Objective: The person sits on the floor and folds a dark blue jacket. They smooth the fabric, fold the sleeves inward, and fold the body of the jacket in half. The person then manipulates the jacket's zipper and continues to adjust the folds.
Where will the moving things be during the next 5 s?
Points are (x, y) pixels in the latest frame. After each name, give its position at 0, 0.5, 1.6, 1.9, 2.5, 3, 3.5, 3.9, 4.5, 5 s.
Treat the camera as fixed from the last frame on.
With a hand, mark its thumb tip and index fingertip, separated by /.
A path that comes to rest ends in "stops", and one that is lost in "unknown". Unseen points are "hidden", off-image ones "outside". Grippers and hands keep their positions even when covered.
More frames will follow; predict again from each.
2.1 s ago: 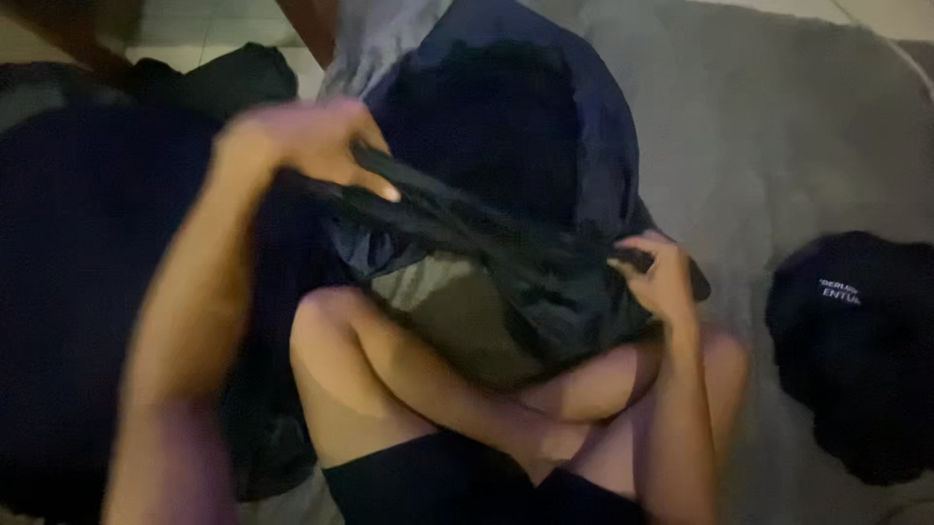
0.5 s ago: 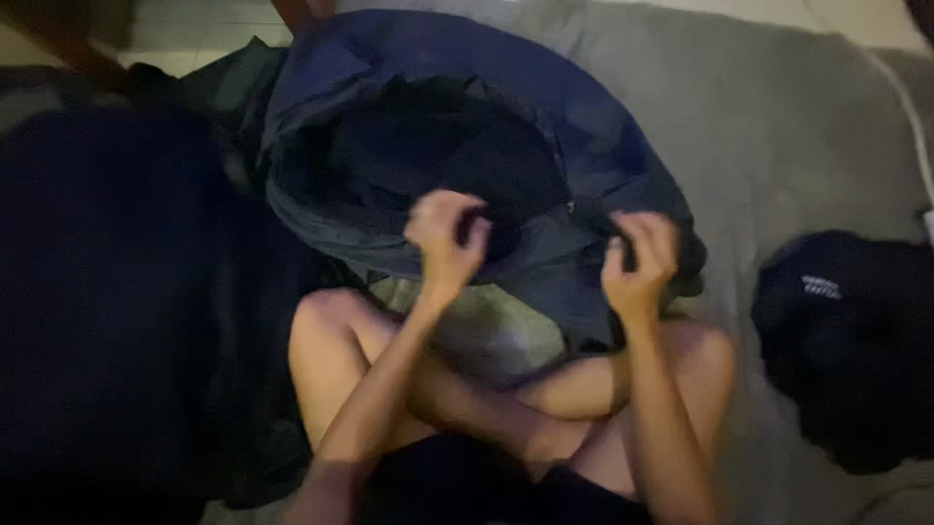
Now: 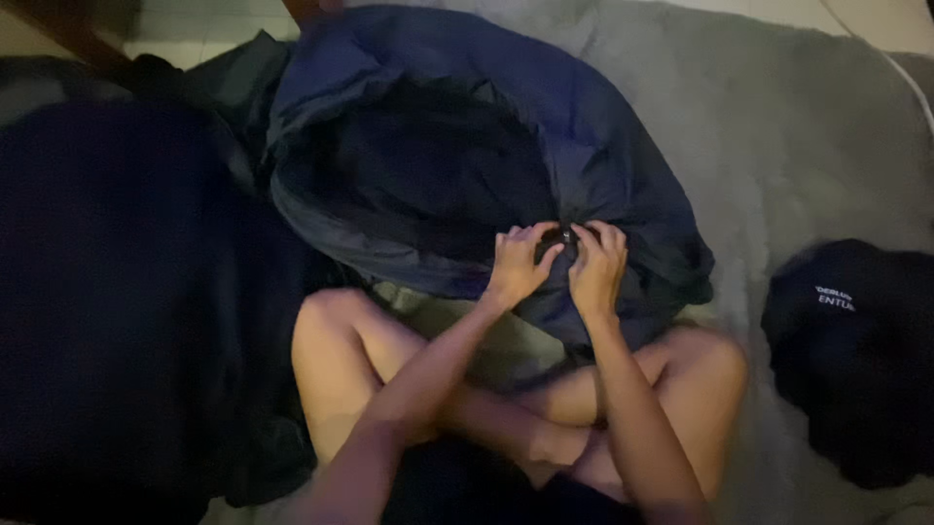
dark blue jacket: (493, 168) (496, 172) (501, 177) (503, 180) (505, 179) (499, 177) (503, 180) (503, 182) (510, 184) (515, 183)
left hand: (559, 246)/(559, 228) (574, 260)/(567, 252) (553, 243)/(549, 246) (562, 252)/(557, 259) (557, 249)/(554, 253) (535, 234)/(531, 238) (554, 245)/(548, 251) (538, 234)/(535, 238) (506, 224)/(504, 233) (526, 248)/(512, 233)
right hand: (579, 242)/(573, 228) (576, 250)/(579, 250) (593, 249)/(599, 251) (569, 255)/(577, 249) (561, 248)/(567, 241) (585, 242)/(592, 222) (580, 243)/(580, 245) (589, 252)/(596, 222) (587, 238)/(599, 219) (547, 232)/(541, 242)

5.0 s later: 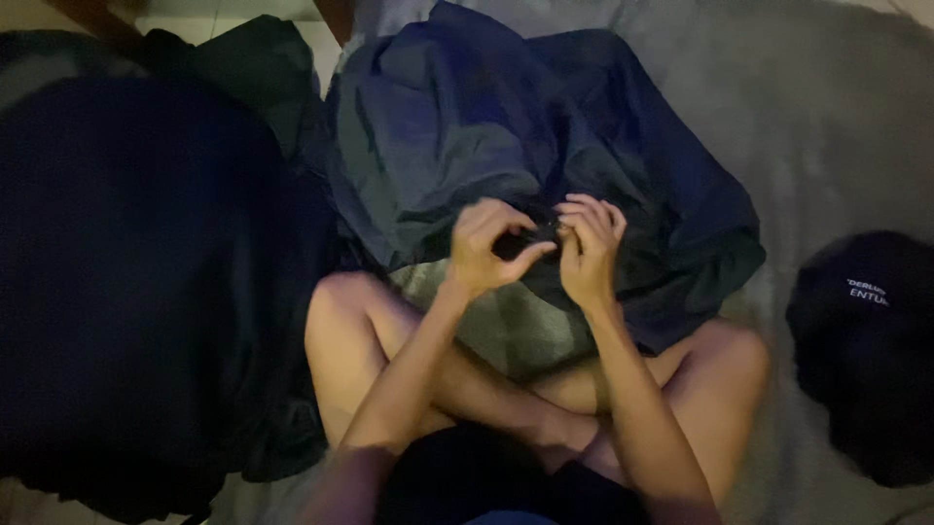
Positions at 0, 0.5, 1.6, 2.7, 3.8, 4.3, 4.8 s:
dark blue jacket: (537, 168) (549, 174) (555, 178) (546, 176) stops
left hand: (547, 236)/(533, 220) (394, 128)/(409, 131) (488, 123)/(481, 123) (427, 195)/(428, 182) (570, 233)/(562, 221) (571, 237)/(561, 231) (518, 201)/(490, 170)
right hand: (568, 219)/(561, 230) (655, 206)/(638, 210) (629, 212)/(632, 219) (589, 232)/(596, 226) (579, 230)/(584, 220) (575, 237)/(575, 228) (569, 247)/(569, 232)

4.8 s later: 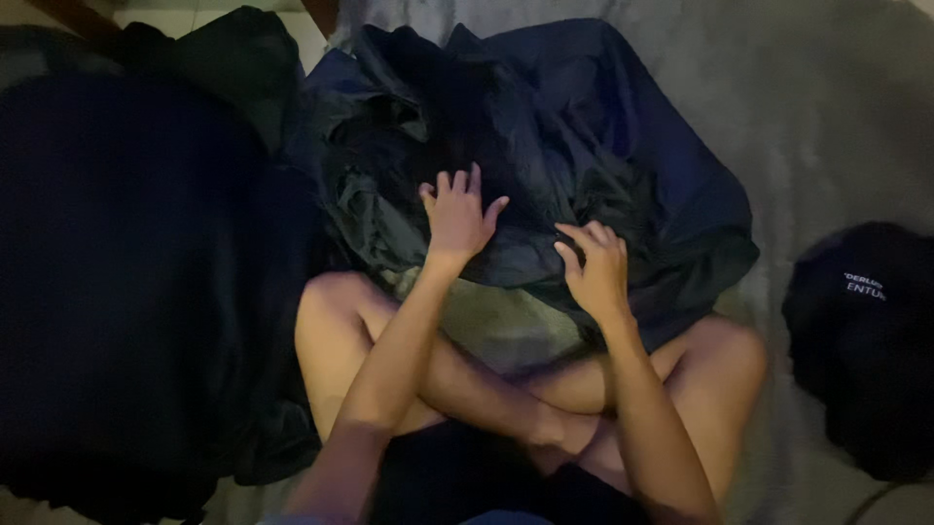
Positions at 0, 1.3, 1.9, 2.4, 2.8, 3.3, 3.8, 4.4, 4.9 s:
left hand: (505, 198)/(476, 167) (416, 201)/(390, 144) (473, 204)/(457, 217) (551, 236)/(548, 233) (528, 212)/(528, 218) (537, 222)/(538, 224) (538, 220)/(540, 223) (493, 194)/(495, 197) (483, 183)/(485, 179)
right hand: (557, 244)/(556, 229) (559, 236)/(566, 225) (560, 233)/(565, 228) (561, 232)/(562, 231) (584, 222)/(586, 225) (552, 224)/(556, 225) (547, 227)/(556, 213) (579, 215)/(577, 223) (568, 226)/(568, 232)

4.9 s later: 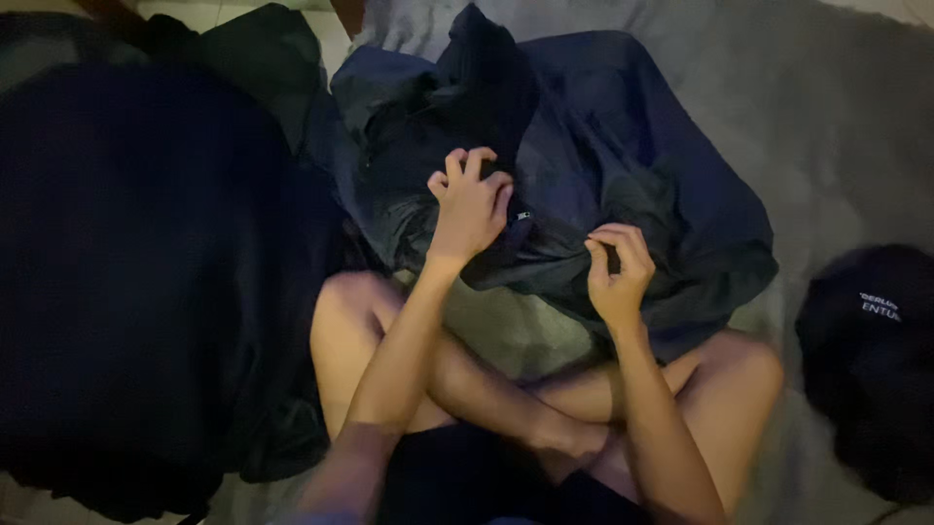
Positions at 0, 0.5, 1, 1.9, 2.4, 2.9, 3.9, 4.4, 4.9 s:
left hand: (506, 187)/(507, 183) (515, 198)/(512, 166) (533, 211)/(519, 208) (526, 206)/(525, 214) (529, 208)/(516, 206) (529, 201)/(517, 174) (525, 217)/(518, 191) (530, 225)/(520, 193) (490, 228)/(510, 201)
right hand: (590, 233)/(589, 239) (597, 227)/(596, 232) (598, 229)/(597, 234) (604, 230)/(605, 206) (566, 244)/(560, 230) (548, 217)/(556, 225) (544, 218)/(543, 213) (535, 244)/(541, 219) (626, 238)/(637, 226)

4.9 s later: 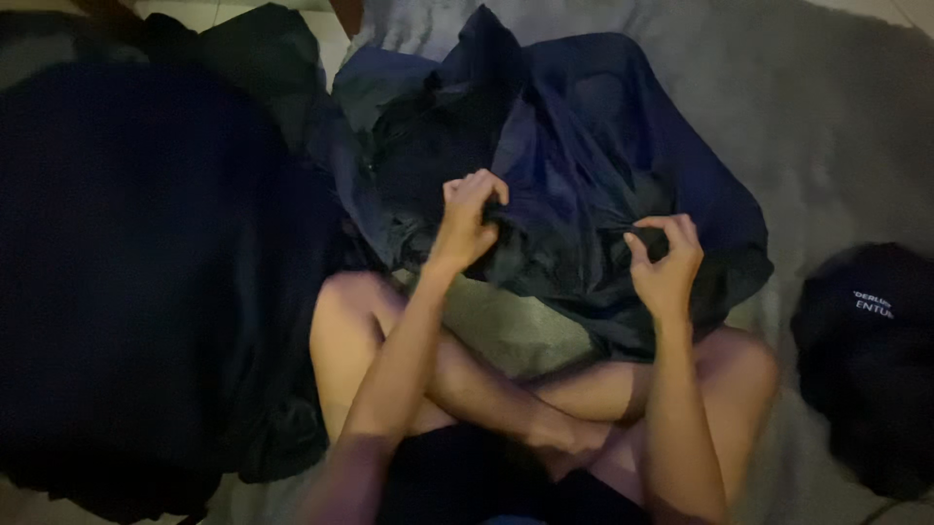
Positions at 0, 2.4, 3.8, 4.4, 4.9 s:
dark blue jacket: (552, 184) (663, 188) (572, 243) (574, 255) (584, 256)
left hand: (491, 227)/(512, 200) (580, 15)/(654, 45) (532, 194)/(510, 119) (540, 220)/(526, 209) (646, 439)/(712, 363)
right hand: (626, 238)/(637, 226) (750, 197)/(897, 148) (569, 289)/(566, 270) (662, 217)/(651, 256) (769, 228)/(771, 168)

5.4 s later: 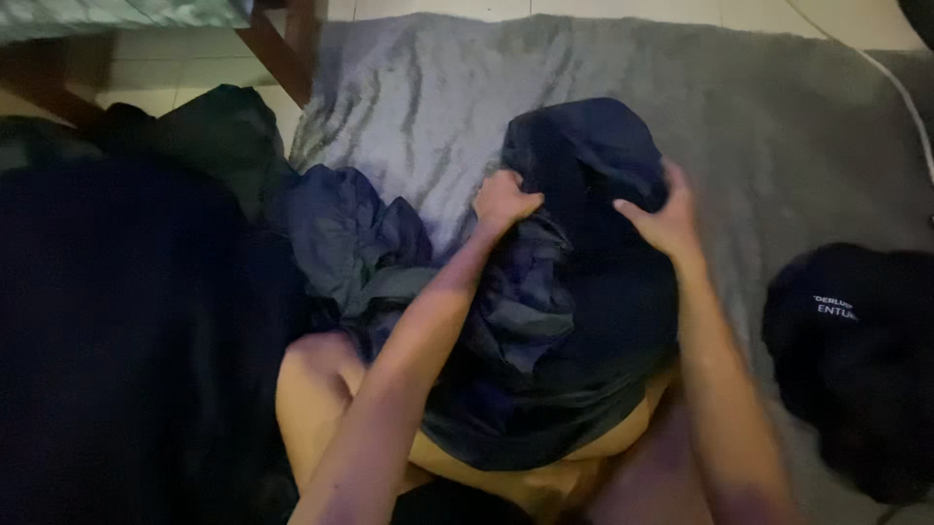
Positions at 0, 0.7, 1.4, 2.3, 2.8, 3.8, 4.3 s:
dark blue jacket: (540, 284) (518, 231) (527, 232) (513, 232) (503, 238) (515, 282) (507, 314)
left hand: (538, 197)/(522, 202) (309, 39)/(354, 73) (415, 86)/(344, 28) (414, 178)/(409, 161) (439, 280)/(422, 238) (493, 404)/(480, 299) (439, 445)/(470, 423)
right hand: (617, 199)/(657, 157) (716, 94)/(722, 97) (726, 75)/(752, 40) (613, 199)/(610, 191) (585, 273)/(569, 229) (573, 345)/(581, 263) (582, 444)/(587, 408)

